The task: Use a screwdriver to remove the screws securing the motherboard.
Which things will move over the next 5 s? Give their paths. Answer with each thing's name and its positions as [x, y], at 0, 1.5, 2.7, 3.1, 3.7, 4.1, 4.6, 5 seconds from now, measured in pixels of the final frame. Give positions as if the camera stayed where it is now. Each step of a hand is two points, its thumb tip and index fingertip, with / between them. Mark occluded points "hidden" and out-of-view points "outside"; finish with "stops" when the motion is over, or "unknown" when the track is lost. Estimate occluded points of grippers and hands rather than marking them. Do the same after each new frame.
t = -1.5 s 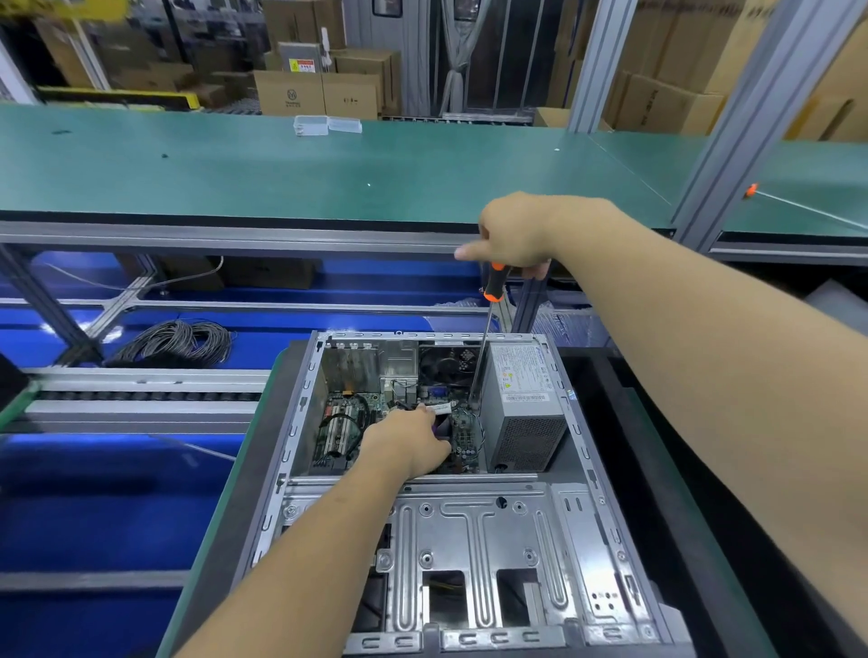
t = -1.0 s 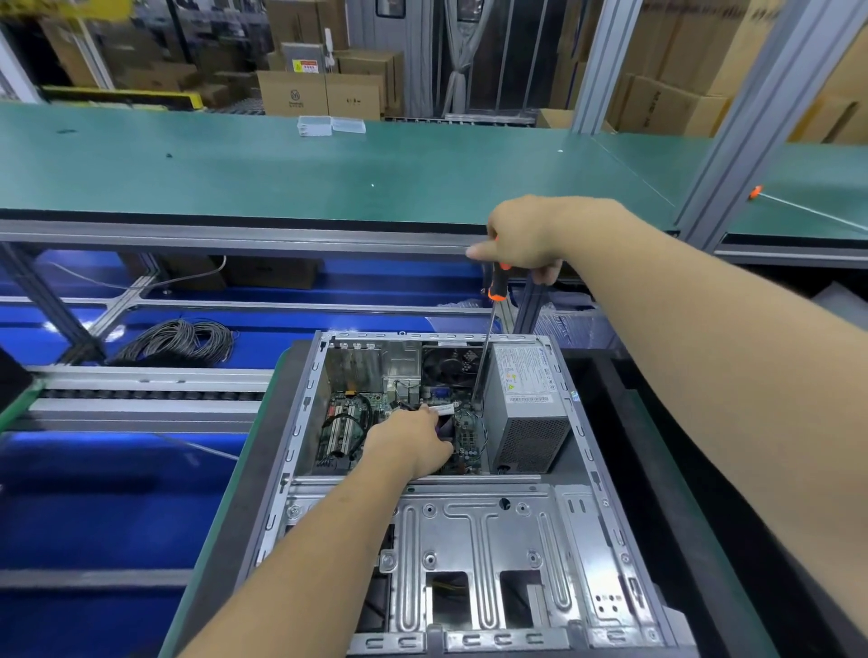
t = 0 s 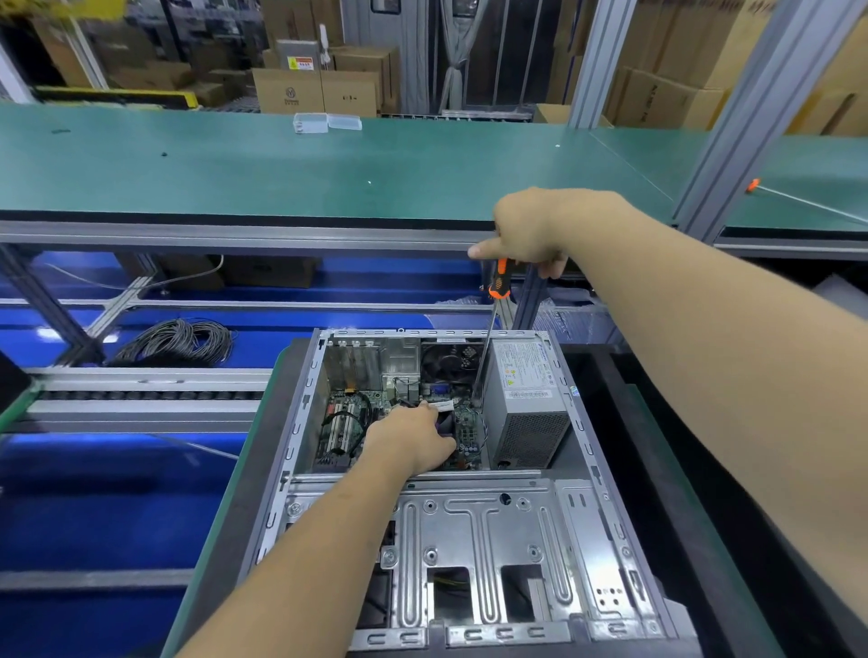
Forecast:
long screwdriver with orange and black handle: [498, 298] [489, 296] [485, 242] [443, 255] [399, 299] [391, 306] [403, 302] [418, 303]
left hand: [450, 438]/[431, 419] [441, 418]/[435, 433] [435, 407]/[434, 425] [372, 401]/[381, 408] [316, 372]/[312, 377] [308, 400]/[307, 401] [323, 410]/[326, 409] [331, 407]/[337, 407]
right hand: [476, 258]/[518, 258] [477, 256]/[481, 247] [472, 153]/[486, 146] [426, 187]/[443, 177] [385, 249]/[398, 242] [374, 261]/[388, 255] [386, 254]/[400, 250] [403, 256]/[418, 252]

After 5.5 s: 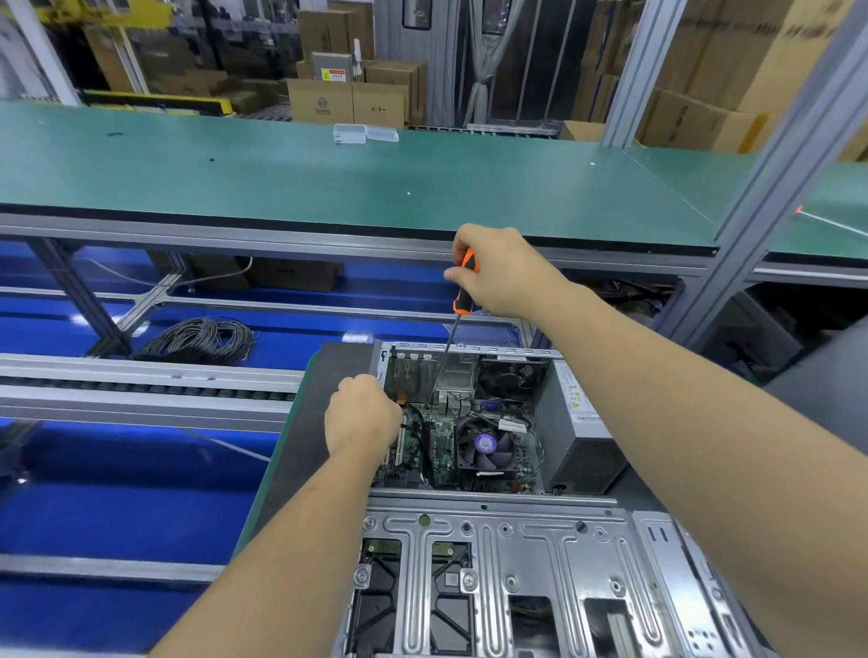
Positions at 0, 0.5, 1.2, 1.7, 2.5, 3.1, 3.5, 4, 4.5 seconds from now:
long screwdriver with orange and black handle: [460, 315] [460, 314] [460, 313] [456, 312] [434, 302] [433, 307] [438, 308] [436, 308] [443, 298]
right hand: [447, 267]/[461, 264] [447, 267]/[461, 263] [448, 265]/[461, 262] [441, 266]/[458, 260] [416, 260]/[439, 263] [415, 275]/[437, 262] [427, 276]/[431, 265] [427, 276]/[442, 264] [415, 259]/[451, 259]

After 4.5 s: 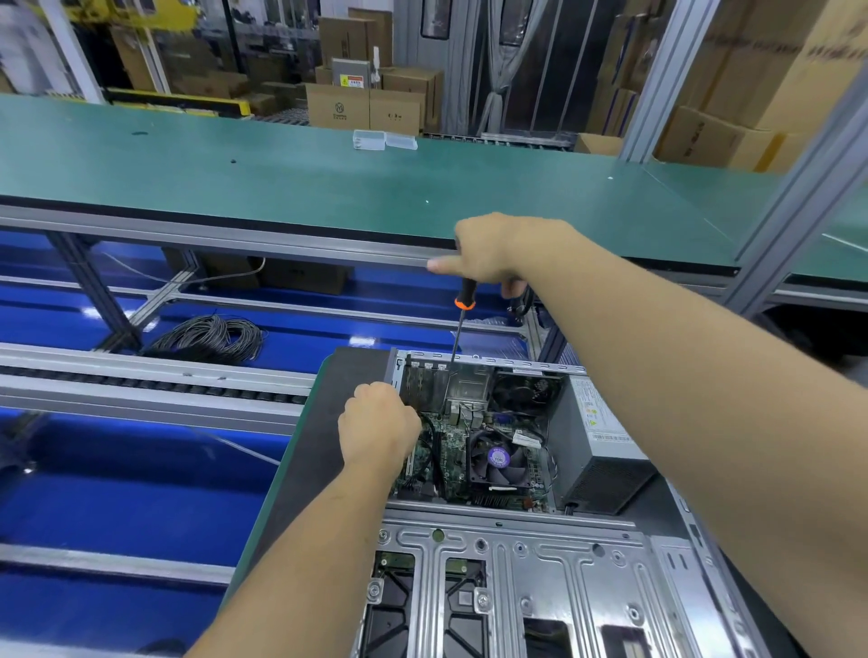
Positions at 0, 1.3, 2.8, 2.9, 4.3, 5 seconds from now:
long screwdriver with orange and black handle: [464, 309] [466, 312] [477, 319] [466, 317] [517, 280] [593, 267]
left hand: [394, 411]/[391, 416] [394, 409]/[390, 414] [427, 405]/[449, 399] [429, 416]/[450, 408] [453, 446]/[465, 445] [468, 433]/[465, 444]
right hand: [437, 270]/[474, 271] [442, 271]/[470, 273] [461, 280]/[486, 279] [467, 288]/[462, 276] [516, 217]/[523, 215] [609, 169]/[620, 173]

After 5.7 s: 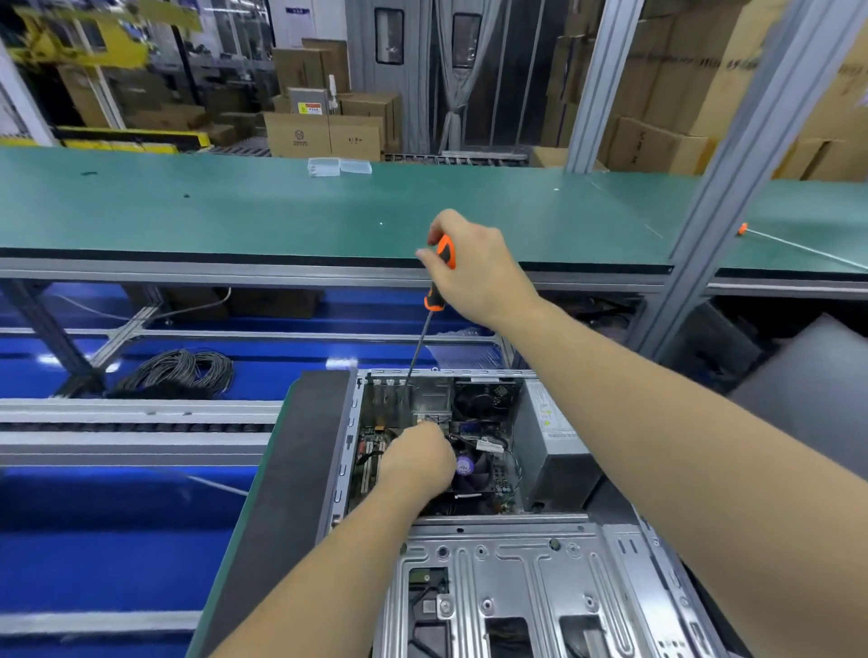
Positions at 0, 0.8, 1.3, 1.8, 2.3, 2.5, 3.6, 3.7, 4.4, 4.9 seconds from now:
long screwdriver with orange and black handle: [431, 312] [424, 339] [402, 339] [398, 338] [379, 347] [373, 355] [384, 331] stops
left hand: [428, 445]/[429, 452] [406, 491]/[412, 500] [412, 481]/[418, 486] [413, 477]/[420, 484] [416, 476]/[421, 482] [417, 472]/[420, 481] [326, 401]/[331, 425] [326, 402]/[330, 423] [326, 402]/[330, 424] [323, 411]/[328, 418]
right hand: [420, 248]/[434, 246] [407, 281]/[418, 283] [388, 284]/[403, 286] [383, 282]/[399, 283] [358, 303]/[373, 303] [350, 315]/[362, 313] [357, 277]/[394, 286] [363, 290]/[371, 292] [349, 298]/[387, 291] [361, 307]/[379, 293]

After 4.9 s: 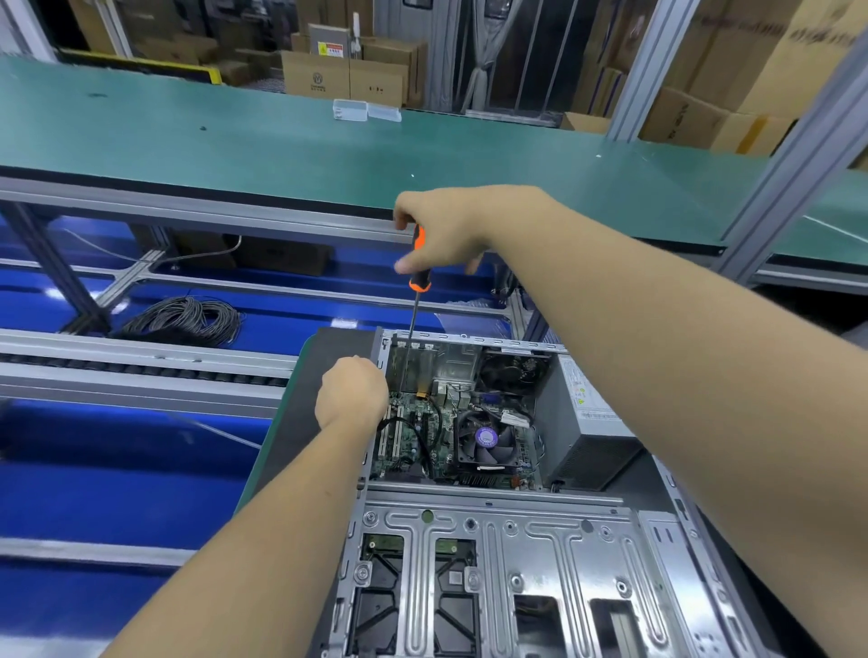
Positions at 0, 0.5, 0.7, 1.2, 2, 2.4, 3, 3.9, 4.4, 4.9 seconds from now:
long screwdriver with orange and black handle: [419, 292] [415, 293] [420, 290] [418, 291] [415, 298] [433, 289] [602, 236] [678, 209] [677, 264] [635, 274]
left hand: [346, 370]/[349, 377] [348, 365]/[350, 383] [344, 373]/[348, 382] [347, 363]/[350, 384] [347, 363]/[350, 383] [348, 363]/[349, 382] [428, 385]/[443, 403] [470, 400]/[480, 398] [418, 359]/[422, 384] [405, 372]/[393, 411]
right hand: [402, 260]/[420, 247] [416, 260]/[410, 247] [400, 242]/[433, 246] [393, 241]/[430, 241] [403, 262]/[407, 253] [420, 246]/[427, 239] [579, 156]/[612, 140] [657, 100]/[692, 91] [631, 152]/[658, 162] [603, 168]/[632, 150]

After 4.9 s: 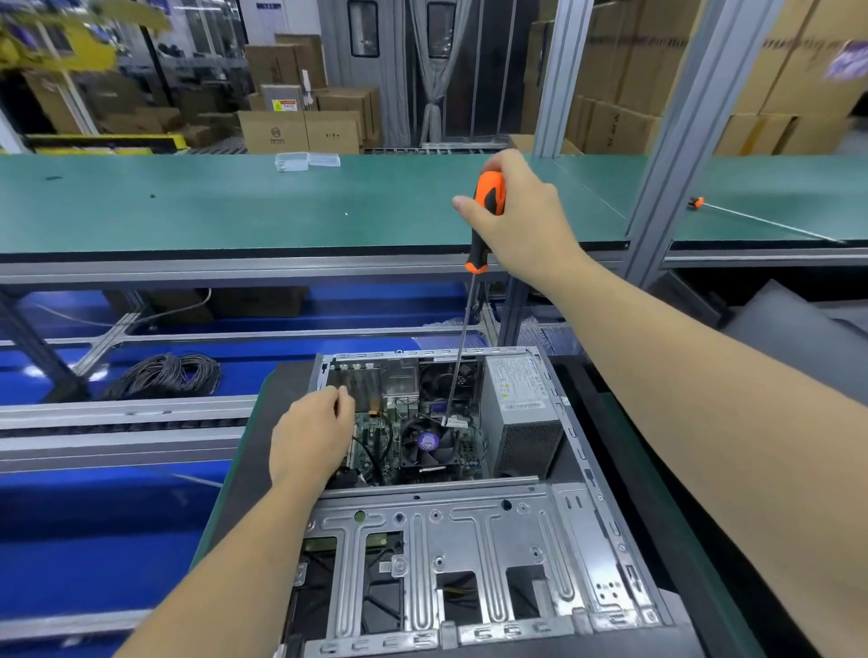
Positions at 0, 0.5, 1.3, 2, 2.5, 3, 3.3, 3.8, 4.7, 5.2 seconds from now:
long screwdriver with orange and black handle: [473, 277] [496, 211] [626, 467] [624, 497] [624, 515] [614, 516] [605, 521] stops
open metal desktop computer case: [450, 491] [450, 491] [450, 491] [450, 491] [450, 491] [450, 491] [450, 491] [449, 491] [402, 472] [409, 460]
left hand: [338, 390]/[329, 427] [337, 390]/[330, 426] [499, 431]/[513, 409] [537, 400]/[554, 399] [636, 378]/[639, 419] [556, 374]/[560, 378] [501, 414]/[494, 424] [444, 453]/[417, 494] [458, 438]/[431, 479] [446, 421]/[416, 464]
right hand: [454, 195]/[481, 176] [509, 98]/[526, 88] [598, 411]/[593, 407] [583, 493]/[585, 475] [614, 423]/[594, 420] [598, 458]/[587, 473] [548, 372]/[551, 370] [547, 388]/[545, 357] [518, 373]/[530, 354] [517, 375]/[544, 373]

